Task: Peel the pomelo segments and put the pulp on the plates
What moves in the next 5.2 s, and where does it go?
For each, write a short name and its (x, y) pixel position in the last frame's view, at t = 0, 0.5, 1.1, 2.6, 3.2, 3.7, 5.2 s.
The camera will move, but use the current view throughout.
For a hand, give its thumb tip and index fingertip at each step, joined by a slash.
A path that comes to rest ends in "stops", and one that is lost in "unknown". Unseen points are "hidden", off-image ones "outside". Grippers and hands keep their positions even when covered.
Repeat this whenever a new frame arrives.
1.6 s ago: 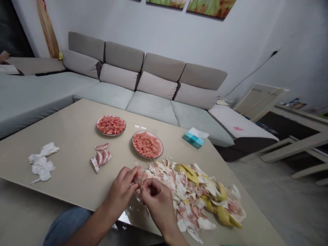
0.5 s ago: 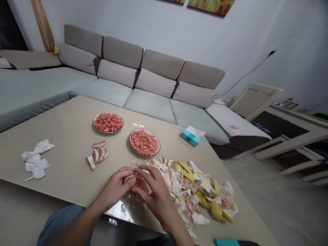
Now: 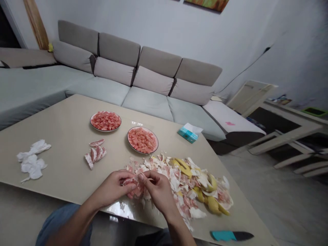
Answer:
pink pomelo segment: (135, 187) (132, 187) (134, 183) (131, 173) (129, 176) (128, 177) (132, 175)
left hand: (138, 185)/(140, 188) (130, 189)/(135, 186) (132, 183)/(135, 178) (128, 170)/(129, 168) (129, 168)/(132, 169) (136, 181)/(133, 173) (131, 178)/(130, 171)
right hand: (139, 174)/(139, 182) (140, 173)/(140, 180) (158, 163)/(157, 166) (140, 174)/(138, 176) (136, 179)/(134, 173) (136, 178)/(134, 175) (141, 173)/(139, 168)

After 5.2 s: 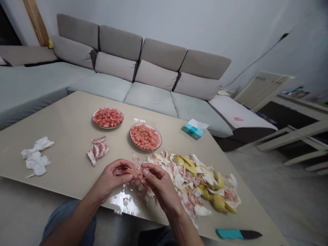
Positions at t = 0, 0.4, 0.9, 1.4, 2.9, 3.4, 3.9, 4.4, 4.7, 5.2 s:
pink pomelo segment: (134, 173) (134, 177) (131, 176) (129, 168) (135, 178) (136, 174) (135, 175) (134, 173) (136, 172) (133, 178)
left hand: (133, 176)/(132, 169) (135, 176)/(137, 173) (134, 174)/(133, 177) (131, 170)/(134, 163) (136, 182)/(137, 173) (139, 181)/(135, 166) (134, 175)/(137, 166) (138, 178)/(141, 167) (137, 177)/(142, 169) (137, 179)/(141, 179)
right hand: (144, 171)/(142, 165) (140, 174)/(138, 170) (138, 173)/(137, 171) (144, 163)/(142, 158) (142, 180)/(141, 184) (140, 178)/(141, 182) (141, 177)/(142, 181) (141, 176)/(141, 180) (143, 177)/(143, 180) (143, 181)/(143, 182)

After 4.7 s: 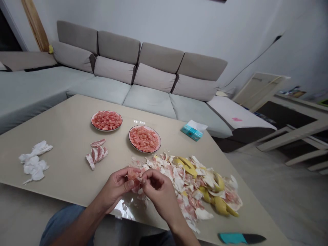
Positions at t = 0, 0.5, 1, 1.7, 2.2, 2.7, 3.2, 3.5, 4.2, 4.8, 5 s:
pink pomelo segment: (134, 176) (131, 182) (131, 181) (131, 182) (125, 177) (121, 172) (147, 131) (142, 130) (142, 164) (131, 175) (131, 178)
left hand: (135, 181)/(140, 172) (136, 183)/(139, 183) (135, 176)/(139, 169) (139, 183)/(140, 186) (134, 173)/(134, 175) (132, 168)/(130, 169) (153, 134)/(150, 134) (150, 132)/(146, 133) (147, 142)/(152, 154) (140, 178)/(138, 172) (139, 182)/(138, 175)
right hand: (141, 180)/(142, 183) (141, 184)/(141, 186) (148, 171)/(150, 177) (141, 180)/(145, 181) (152, 173)/(151, 171) (152, 175)/(145, 158) (149, 162)/(145, 157) (148, 161)/(145, 156) (153, 174)/(151, 157) (140, 181)/(139, 173) (137, 182)/(138, 179)

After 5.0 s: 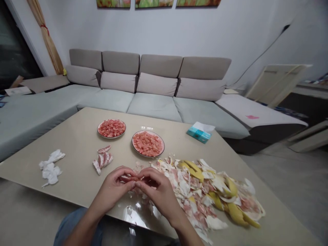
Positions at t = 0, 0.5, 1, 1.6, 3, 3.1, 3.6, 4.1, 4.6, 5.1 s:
pink pomelo segment: (130, 179) (131, 181) (131, 181) (127, 181) (132, 181) (133, 181) (134, 179) (129, 178) (125, 187) (120, 181)
left hand: (137, 182)/(137, 177) (134, 180)/(132, 177) (132, 179)/(131, 175) (129, 178)/(128, 176) (137, 180)/(136, 181) (137, 180)/(136, 181) (135, 177)/(137, 182) (132, 174)/(135, 172) (134, 175)/(137, 173) (130, 169)/(129, 172)
right hand: (136, 183)/(136, 180) (139, 175)/(140, 178) (137, 178)/(136, 174) (143, 173)/(141, 170) (136, 181)/(136, 180) (136, 181)/(137, 180) (140, 180)/(139, 176) (142, 177)/(141, 173) (142, 176)/(140, 172) (145, 159)/(143, 158)

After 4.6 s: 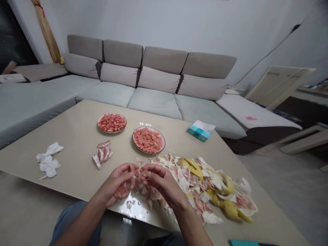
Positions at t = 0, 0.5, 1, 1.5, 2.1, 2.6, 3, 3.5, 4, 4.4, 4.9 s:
pink pomelo segment: (127, 183) (122, 177) (146, 138) (129, 166) (132, 160) (136, 155) (138, 151) (129, 185) (137, 170) stops
left hand: (136, 171)/(139, 170) (133, 165)/(131, 168) (153, 141)/(151, 140) (131, 170)/(132, 169) (131, 168)/(134, 168) (141, 148)/(140, 149) (148, 138)/(149, 143) (140, 164)/(148, 164) (141, 171)/(139, 170) stops
right hand: (146, 173)/(143, 168) (147, 155)/(145, 154) (161, 150)/(156, 146) (140, 170)/(136, 168) (141, 171)/(138, 169) (138, 168)/(140, 166) (152, 155)/(149, 157) (141, 171)/(139, 174) (139, 174)/(139, 171) (143, 170)/(143, 172) (143, 169)/(143, 168)

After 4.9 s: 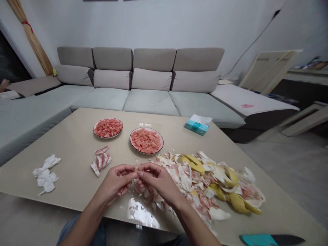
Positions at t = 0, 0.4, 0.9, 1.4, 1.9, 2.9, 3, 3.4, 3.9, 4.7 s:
pink pomelo segment: (135, 175) (135, 172) (127, 170) (140, 138) (131, 166) (129, 175) (130, 176) (132, 177) (132, 173) (144, 132)
left hand: (138, 173)/(138, 173) (134, 170)/(136, 172) (129, 164)/(130, 166) (142, 129)/(143, 129) (127, 147)/(135, 148) (131, 177)/(131, 173) (131, 176)/(131, 171) (130, 176)/(132, 174) (128, 171)/(130, 170) (145, 134)/(144, 132)
right hand: (138, 173)/(139, 172) (141, 168)/(140, 172) (149, 143)/(148, 140) (159, 152)/(154, 150) (136, 175)/(135, 161) (135, 177)/(133, 176) (136, 175)/(134, 177) (137, 173)/(136, 175) (138, 170)/(137, 174) (146, 134)/(146, 135)

